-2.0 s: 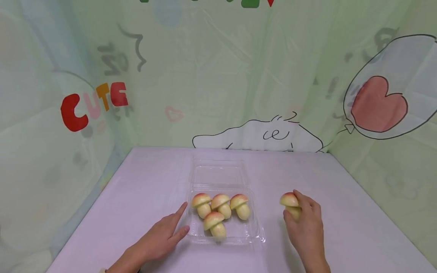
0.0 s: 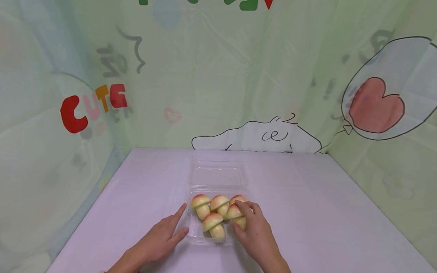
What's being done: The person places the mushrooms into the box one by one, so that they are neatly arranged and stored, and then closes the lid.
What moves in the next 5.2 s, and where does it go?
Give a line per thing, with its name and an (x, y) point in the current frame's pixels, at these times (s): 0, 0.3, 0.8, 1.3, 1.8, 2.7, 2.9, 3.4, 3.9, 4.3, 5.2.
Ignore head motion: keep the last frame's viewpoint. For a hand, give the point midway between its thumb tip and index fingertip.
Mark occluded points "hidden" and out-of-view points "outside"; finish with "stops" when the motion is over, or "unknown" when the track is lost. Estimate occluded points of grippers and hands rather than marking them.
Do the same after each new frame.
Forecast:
toy mushroom with red-tipped cap: (237, 216) (235, 218) (234, 221) (233, 222) (233, 224) stops
right hand: (243, 214) (242, 216) (241, 221) (240, 222) (240, 221) (264, 187) (263, 185) (260, 187) stops

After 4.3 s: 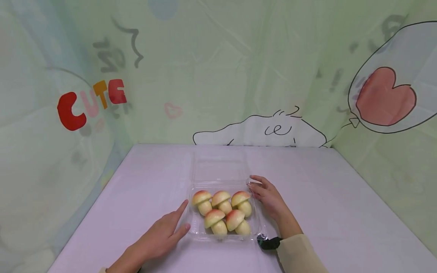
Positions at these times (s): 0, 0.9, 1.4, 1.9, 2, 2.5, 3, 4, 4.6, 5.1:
clear plastic clamshell box: (223, 204) (223, 199) (223, 201) (224, 208) (223, 209) (223, 210) (223, 210) (222, 211) stops
right hand: (260, 181) (262, 180) (261, 183) (261, 185) (261, 185) (265, 187) (263, 188) (262, 187) (266, 196) (271, 214)

